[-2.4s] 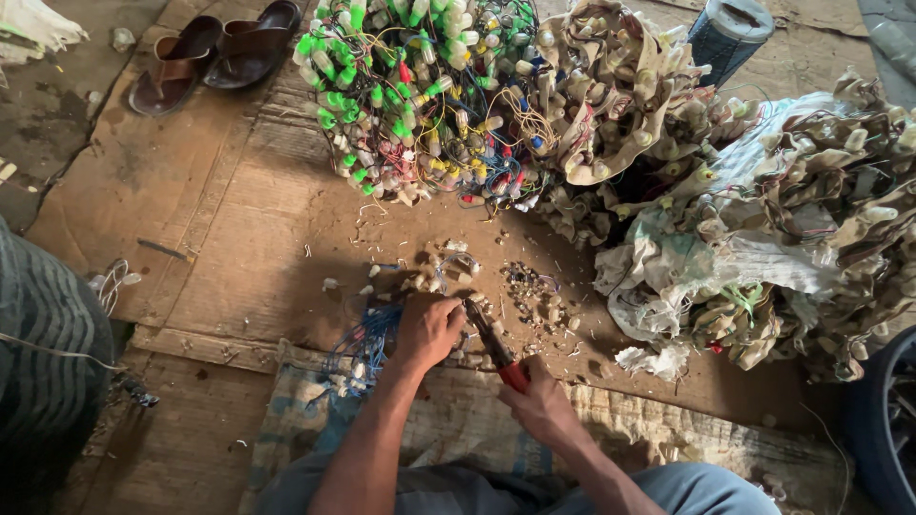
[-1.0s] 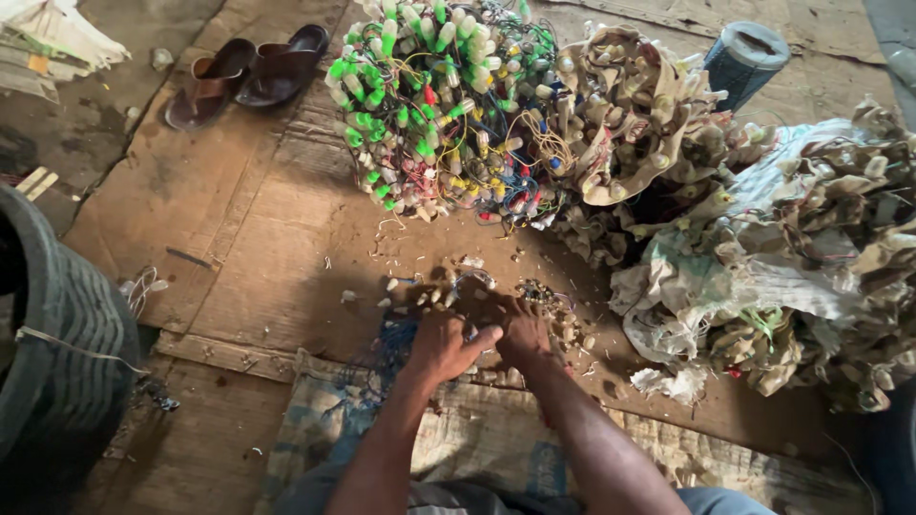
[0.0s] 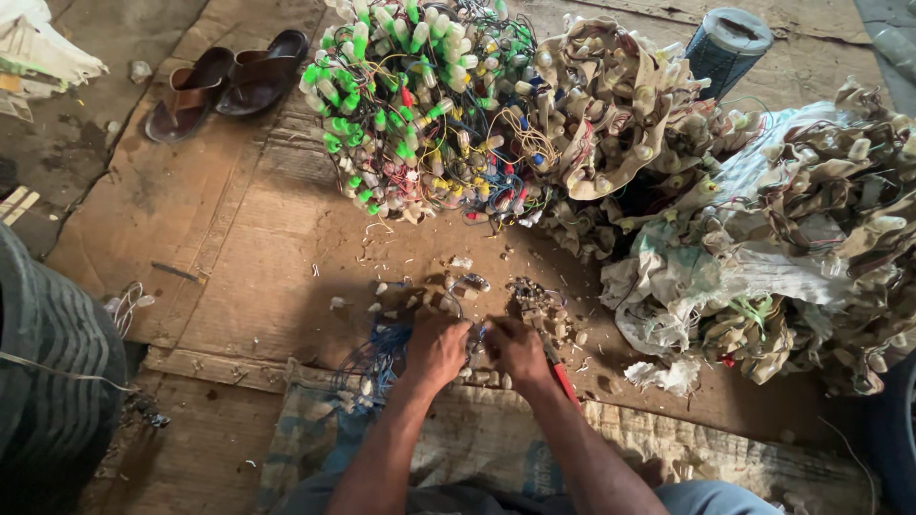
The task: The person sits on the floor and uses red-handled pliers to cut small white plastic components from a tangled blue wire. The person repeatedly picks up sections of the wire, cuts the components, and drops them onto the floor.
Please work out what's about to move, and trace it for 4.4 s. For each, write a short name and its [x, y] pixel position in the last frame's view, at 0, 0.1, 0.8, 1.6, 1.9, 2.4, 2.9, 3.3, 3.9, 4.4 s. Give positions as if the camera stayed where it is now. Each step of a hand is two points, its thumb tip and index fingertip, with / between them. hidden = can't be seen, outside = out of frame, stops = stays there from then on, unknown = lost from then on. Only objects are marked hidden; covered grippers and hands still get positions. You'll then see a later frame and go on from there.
red-handled pliers: [552, 362] [552, 362] [552, 362] [531, 390] [533, 382] [518, 375] [504, 375] [503, 375] [496, 374] [532, 383]
left hand: [462, 333]/[465, 329] [461, 334]/[464, 331] [468, 342]/[475, 312] [472, 338]/[476, 326] [473, 330]/[469, 327] [466, 325]/[464, 320] [464, 333]/[459, 334] [458, 342]/[462, 329] [463, 344]/[464, 335] [479, 345]/[464, 342]
right hand: [489, 323]/[485, 320] [486, 331]/[486, 311] [487, 332]/[485, 325] [510, 330]/[511, 313] [538, 386]/[560, 381] [515, 384]/[522, 411] [509, 406]/[523, 407] [508, 406]/[521, 404] [488, 402]/[504, 414] [524, 392]/[527, 389]

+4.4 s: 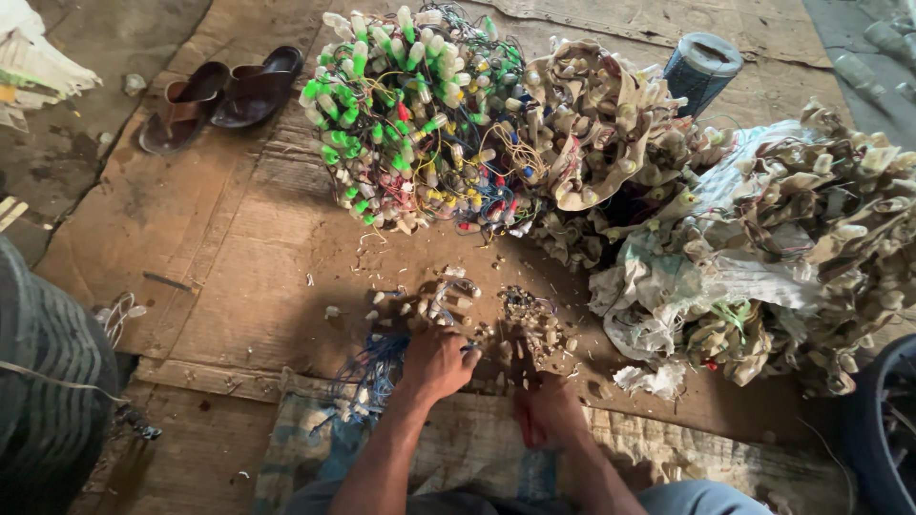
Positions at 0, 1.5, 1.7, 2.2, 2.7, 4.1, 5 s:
red-handled pliers: [527, 389] [529, 396] [529, 396] [529, 396] [529, 396] [522, 387] [503, 378]
left hand: [477, 351]/[462, 349] [476, 344]/[478, 342] [474, 341]/[476, 339] [472, 345]/[473, 344] [471, 342]/[474, 333] [463, 326]/[461, 323] [461, 325]/[460, 314]
right hand: [519, 398]/[521, 395] [506, 342]/[508, 326] [501, 344]/[495, 332] [509, 330]/[506, 329] [498, 337]/[495, 335] [519, 400]/[520, 408] [509, 407]/[509, 402]

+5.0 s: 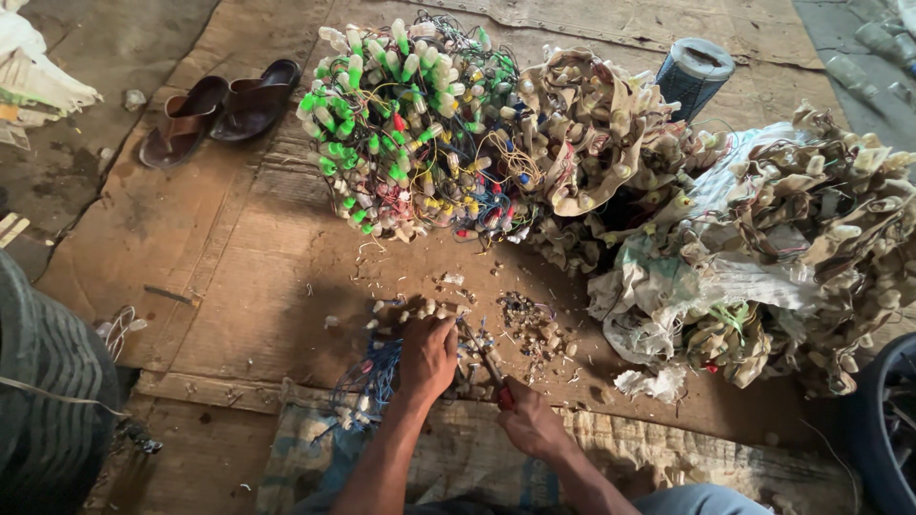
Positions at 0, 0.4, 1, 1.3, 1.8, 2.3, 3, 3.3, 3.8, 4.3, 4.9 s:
red-handled pliers: [497, 383] [500, 385] [488, 368] [515, 366] [523, 380] [535, 384] [557, 391] stops
tangled blue wire with small white components: [384, 370] [383, 370] [382, 370] [382, 375] [393, 371] [420, 344] [423, 356] [413, 365] [397, 370] stops
left hand: [455, 331]/[454, 320] [453, 336]/[456, 323] [452, 337]/[457, 325] [444, 321]/[444, 315] [439, 320]/[433, 303] [452, 385]/[448, 376] [459, 353]/[454, 341] [471, 367]/[459, 343] [470, 364]/[474, 354] [461, 359]/[467, 351] [463, 358]/[466, 354]
right hand: [505, 412]/[505, 407] [499, 407]/[499, 409] [480, 392]/[493, 407] [507, 379]/[513, 392] [522, 388]/[533, 393] [515, 358]/[526, 351] [487, 365]/[480, 347] [476, 374]/[469, 348] [490, 345]/[488, 351] [492, 351]/[492, 340] [503, 352]/[497, 338]

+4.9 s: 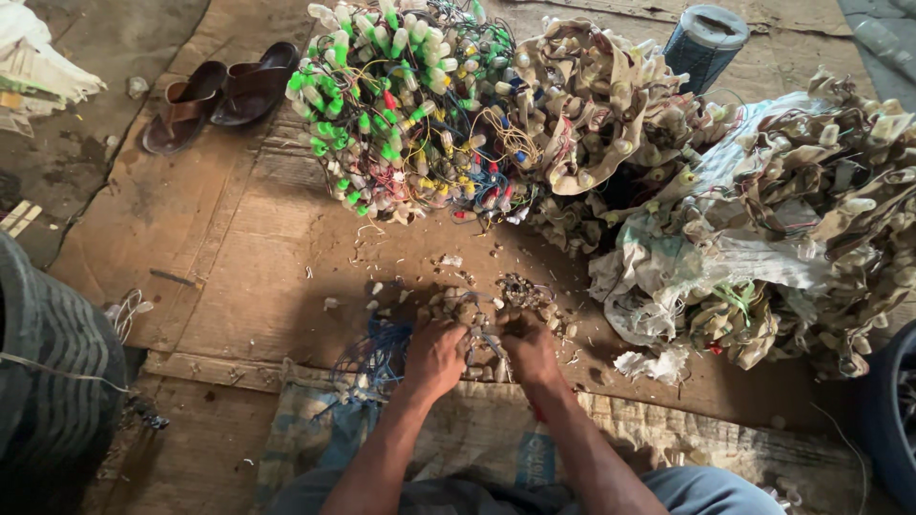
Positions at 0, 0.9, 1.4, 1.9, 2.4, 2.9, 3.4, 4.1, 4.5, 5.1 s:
red-handled pliers: [538, 395] [529, 379] [520, 360] [488, 356] [484, 354] [480, 354] [536, 329] [520, 369] [531, 378] [546, 411]
left hand: [459, 341]/[461, 338] [467, 329]/[461, 331] [458, 322]/[454, 322] [446, 315]/[441, 307] [454, 320]/[449, 314] [455, 319]/[451, 318] [442, 313]/[440, 307] [401, 278]/[400, 280] [444, 297]/[421, 295] [465, 348]/[473, 334]
right hand: [500, 336]/[495, 322] [515, 338]/[534, 341] [521, 377]/[533, 385] [490, 382]/[501, 379] [486, 379]/[501, 383] [476, 373]/[486, 392] [520, 340]/[528, 364] [529, 388]/[536, 396] [526, 380]/[536, 378] [486, 335]/[480, 334]

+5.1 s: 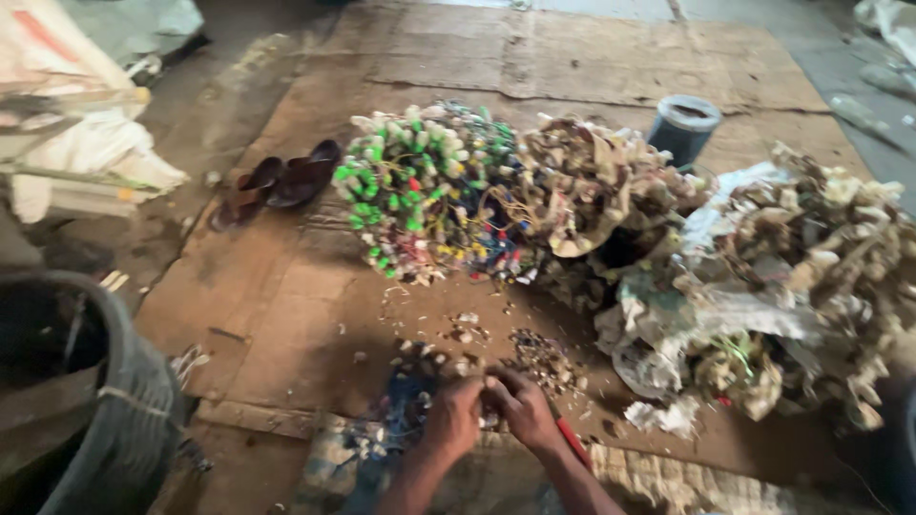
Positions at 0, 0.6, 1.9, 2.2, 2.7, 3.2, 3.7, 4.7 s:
red-handled pliers: [565, 432] [565, 432] [565, 432] [531, 431] [500, 400] [479, 408] [476, 403] [485, 405]
left hand: [475, 398]/[482, 385] [472, 397]/[474, 387] [473, 390]/[472, 385] [461, 374]/[460, 370] [456, 372]/[455, 366] [461, 368]/[459, 364] [462, 372]/[461, 366] [458, 382]/[461, 376]
right hand: [492, 384]/[488, 385] [495, 382]/[494, 392] [507, 386]/[515, 387] [540, 433]/[559, 433] [503, 414]/[509, 432] [492, 434]/[504, 438] [490, 431]/[499, 431] [491, 424]/[507, 440]

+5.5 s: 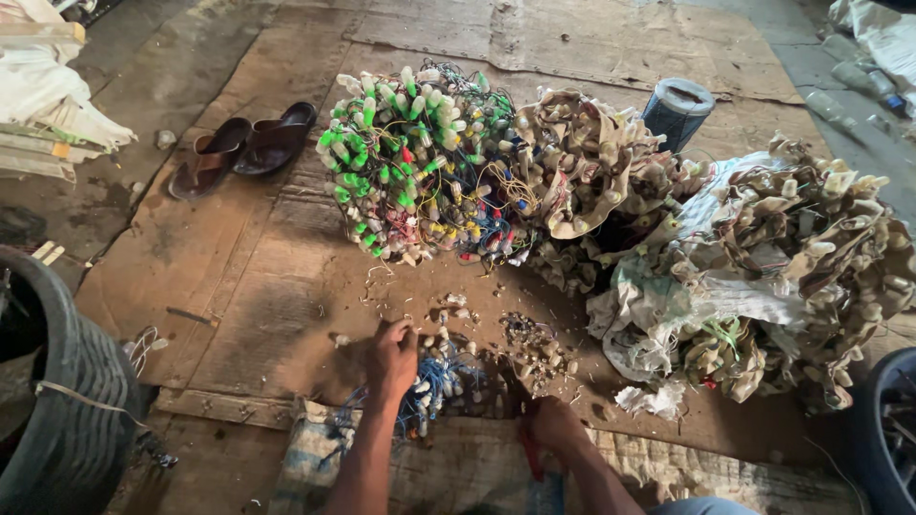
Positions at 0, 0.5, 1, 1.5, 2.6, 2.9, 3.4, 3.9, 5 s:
red-handled pliers: [522, 418] [525, 423] [555, 427] [555, 427] [555, 427] [555, 427] [530, 437] [523, 394] [500, 399]
tangled blue wire with small white components: [417, 386] [417, 388] [402, 382] [403, 382] [393, 390] [392, 385] [391, 395] [390, 396] [402, 388]
left hand: [414, 328]/[411, 321] [423, 333]/[420, 331] [465, 380]/[466, 365] [470, 383]/[470, 376] [461, 375]/[464, 367] [457, 369]/[456, 338] [458, 362]/[454, 362] [447, 353]/[447, 349] [450, 361]/[446, 364]
right hand: [517, 416]/[529, 419] [529, 429]/[532, 413] [481, 361]/[482, 380] [481, 363]/[484, 378] [477, 367]/[474, 362] [483, 363]/[478, 356] [522, 428]/[543, 419] [510, 403]/[513, 440] [497, 427]/[508, 433]

